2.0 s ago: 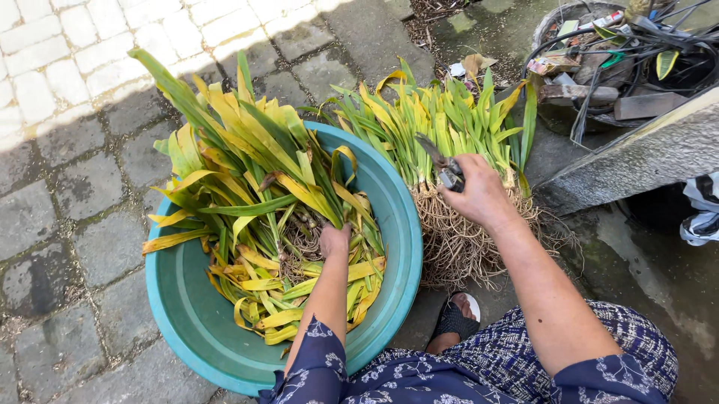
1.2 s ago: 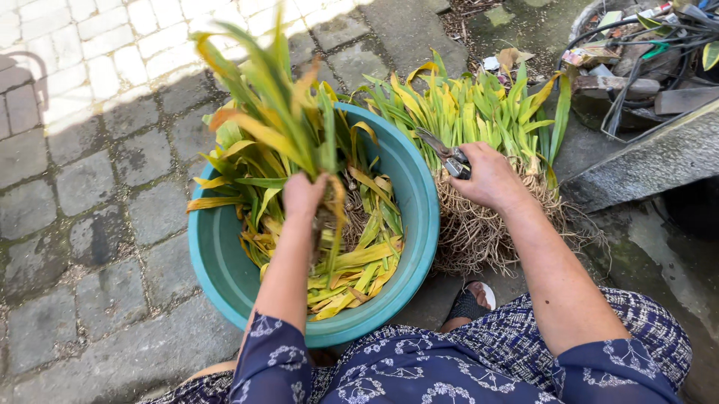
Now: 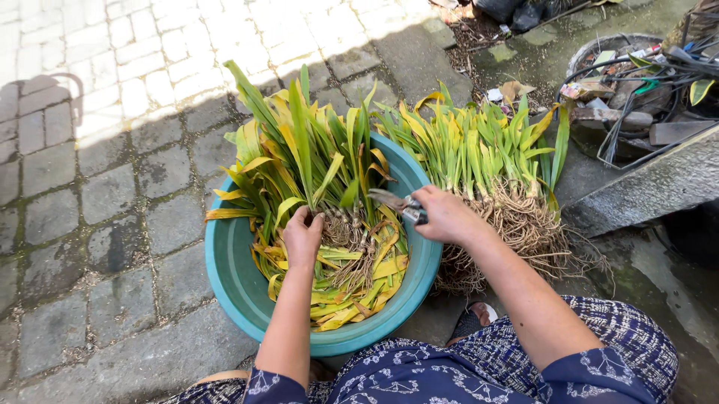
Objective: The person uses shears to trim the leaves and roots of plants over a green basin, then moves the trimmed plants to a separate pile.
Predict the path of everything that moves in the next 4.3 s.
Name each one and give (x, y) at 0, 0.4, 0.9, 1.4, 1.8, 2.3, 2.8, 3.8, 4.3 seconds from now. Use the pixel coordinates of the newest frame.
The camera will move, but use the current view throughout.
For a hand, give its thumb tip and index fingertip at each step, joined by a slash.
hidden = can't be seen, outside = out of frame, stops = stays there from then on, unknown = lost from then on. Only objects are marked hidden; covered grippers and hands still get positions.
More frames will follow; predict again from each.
metal pruning shears: (404, 206) (380, 225) (388, 211) (384, 217) stops
small rooted plant with green and yellow leaves: (311, 195) (329, 208) (348, 202) (352, 208) (351, 209) (351, 211) (351, 213) (345, 204) (348, 206)
left hand: (320, 217)/(319, 215) (335, 234)/(332, 216) (341, 236)/(348, 226) (335, 233)/(346, 223) (337, 231)/(351, 223) (335, 232)/(349, 224) (332, 233)/(345, 226) (339, 234)/(341, 218) (340, 235)/(342, 222)
right hand: (422, 228)/(415, 206) (406, 245)/(392, 215) (409, 233)/(401, 203) (408, 232)/(396, 205) (406, 235)/(395, 209) (401, 231)/(394, 209) (406, 230)/(402, 215) (398, 232)/(397, 212) (402, 232)/(402, 219)

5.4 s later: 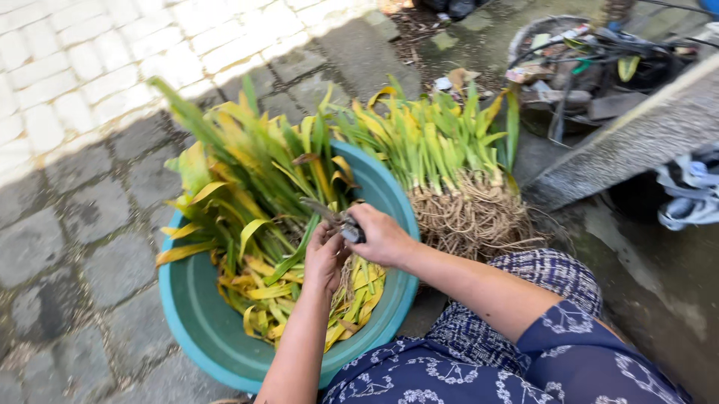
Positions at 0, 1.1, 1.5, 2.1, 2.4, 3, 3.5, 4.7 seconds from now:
metal pruning shears: (340, 222) (472, 163) (444, 166) (384, 195) (359, 213) (334, 210) (334, 209) (343, 239)
rooted plant with long arching leaf: hidden hidden (325, 211) (288, 189) (266, 194) (278, 205) (290, 204) (310, 223)
left hand: (349, 228)/(341, 221) (310, 239)/(309, 236) (334, 230)/(324, 228) (309, 226)/(303, 222) (285, 243)/(275, 228) (278, 244)/(298, 220) (281, 247)/(310, 226) (286, 259)/(305, 253)
right hand: (346, 247)/(347, 219) (469, 188)/(488, 169) (436, 196)/(450, 168) (400, 226)/(396, 194) (378, 240)/(371, 210) (353, 230)/(345, 200) (360, 229)/(348, 199) (363, 245)/(355, 230)

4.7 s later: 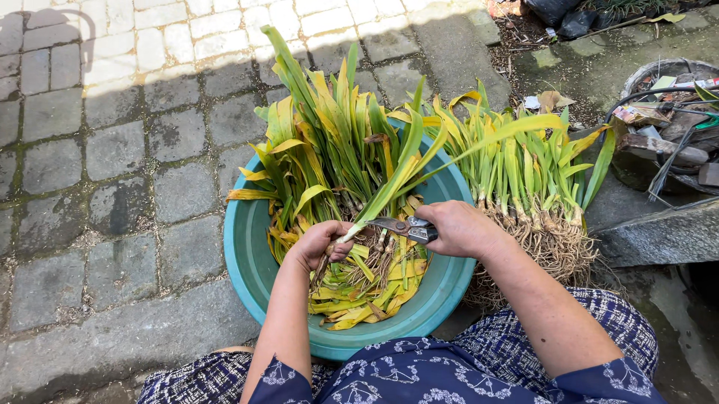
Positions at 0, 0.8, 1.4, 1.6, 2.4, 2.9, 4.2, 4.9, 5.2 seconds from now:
metal pruning shears: (409, 229) (412, 226) (400, 220) (400, 222) (426, 218) (437, 202) (409, 224) (432, 238) (397, 211)
rooted plant with long arching leaf: (377, 204) (377, 196) (377, 194) (377, 194) (368, 178) (382, 188) (383, 199) (327, 169) (346, 173)
left hand: (346, 232)/(364, 232) (344, 230)/(365, 227) (354, 228)/(370, 223) (352, 227)/(366, 222) (357, 227)/(354, 212) (365, 219)/(365, 208) (355, 225)/(359, 211) (324, 205)/(320, 194) (357, 195)/(358, 184)
right hand: (427, 241)/(423, 224) (428, 246)/(427, 223) (421, 240)/(420, 215) (421, 235)/(419, 218) (446, 242)/(442, 225) (448, 225)/(448, 198) (418, 244)/(422, 229) (450, 260)/(447, 239) (393, 239)/(396, 208)

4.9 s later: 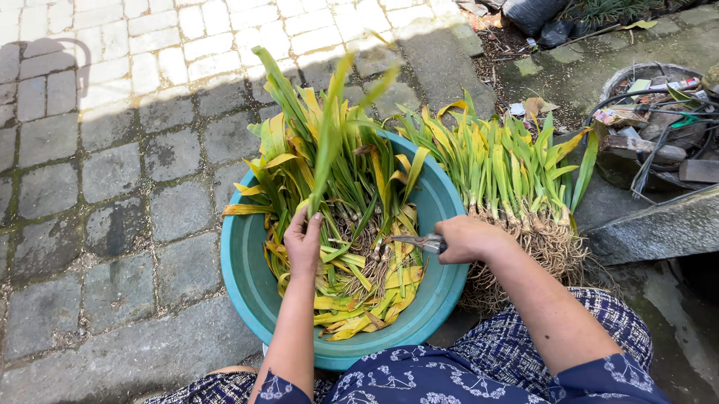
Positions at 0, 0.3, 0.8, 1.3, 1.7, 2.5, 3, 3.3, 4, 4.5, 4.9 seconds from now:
metal pruning shears: (425, 242) (389, 217) (437, 216) (566, 187) (547, 202) (531, 212) (499, 205) (490, 209) (461, 218) (411, 209) (399, 201)
rooted plant with long arching leaf: (320, 180) (338, 183) (413, 187) (565, 166) (556, 179) hidden hidden hidden hidden hidden hidden
rooted plant with upright green leaves: hidden hidden hidden hidden hidden hidden (379, 205) (380, 190) (338, 129) (334, 171) (346, 180)
left hand: (318, 215)/(314, 204) (350, 204)/(350, 193) (406, 191)/(417, 182) (355, 200)/(362, 193) (343, 210)/(347, 205) (366, 232)/(362, 218) (376, 221)/(372, 221) (387, 222)/(381, 219) (363, 160)/(348, 161) (348, 208)/(351, 189) (343, 218)/(342, 196)
right hand: (443, 264)/(439, 243) (386, 245)/(388, 215) (429, 232)/(435, 207) (548, 210)/(560, 198) (538, 222)/(563, 211) (530, 232)/(546, 215) (501, 228)/(507, 203) (494, 233)/(498, 206) (473, 253)/(468, 217) (423, 236)/(420, 199) (416, 225)/(412, 189)

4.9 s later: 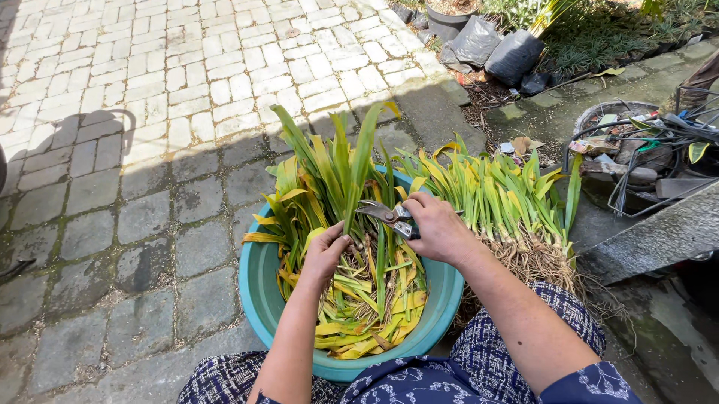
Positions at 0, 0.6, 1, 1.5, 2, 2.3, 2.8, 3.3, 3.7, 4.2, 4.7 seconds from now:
metal pruning shears: (394, 219) (390, 242) (396, 246) (413, 228) (394, 241) (422, 228) (537, 206) (533, 194) (502, 199) (463, 207) (419, 225)
rooted plant with upright green leaves: (349, 205) (365, 216) (366, 224) (339, 215) (366, 220) (397, 208) (525, 203) (516, 201) hidden hidden hidden
rooted plant with broad drooping leaves: hidden hidden hidden hidden hidden hidden hidden hidden (380, 241) (385, 230) (364, 207)
left hand: (347, 237)/(347, 219) (353, 247)/(356, 233) (346, 253)/(352, 239) (348, 239)/(350, 225) (386, 243)/(383, 235) (399, 240)/(395, 229) (330, 238)/(330, 234) (389, 276)/(391, 273) (381, 274)/(376, 268) (386, 265)/(381, 260) (378, 240)/(368, 233)
right hand: (410, 239)/(405, 208) (408, 257)/(396, 234) (407, 261)/(407, 247) (420, 254)/(419, 238) (395, 260)/(397, 237) (415, 250)/(420, 229) (528, 231)/(543, 220) (519, 210)/(548, 200) (485, 222)/(503, 203) (457, 228)/(467, 206) (430, 249)/(430, 220)

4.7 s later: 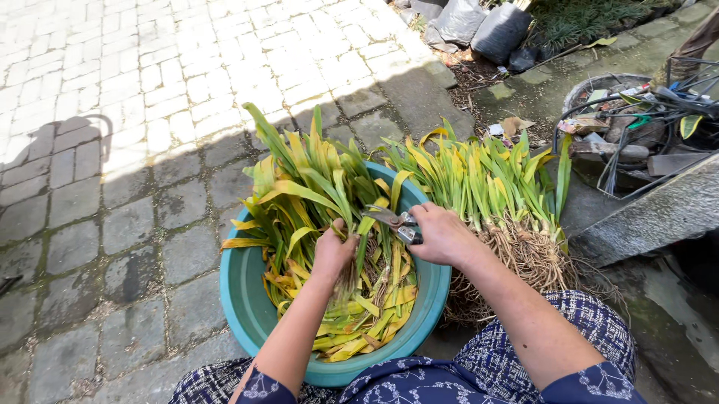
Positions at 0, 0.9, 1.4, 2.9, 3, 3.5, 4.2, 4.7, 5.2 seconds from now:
metal pruning shears: (400, 226) (368, 234) (370, 237) (404, 230) (399, 223) (390, 232) (394, 247) (408, 231) (368, 242)
rooted plant with broad drooping leaves: (345, 208) (333, 210) (349, 216) (343, 231) (344, 230) (360, 235) (355, 242) (326, 228) (332, 221)
left hand: (361, 241)/(351, 234) (344, 251)/(337, 239) (342, 253)/(341, 244) (350, 269)/(347, 267) (356, 270)/(351, 268) (353, 273)/(351, 273) (340, 275)/(342, 273) (341, 262)/(342, 257) (359, 241)/(357, 234)
right hand: (412, 250)/(412, 219) (388, 259)/(383, 226) (388, 262)/(388, 236) (420, 249)/(423, 232) (413, 244)/(418, 225) (405, 250)/(406, 228) (420, 258)/(414, 249) (427, 251)/(426, 242) (370, 260)/(370, 238)

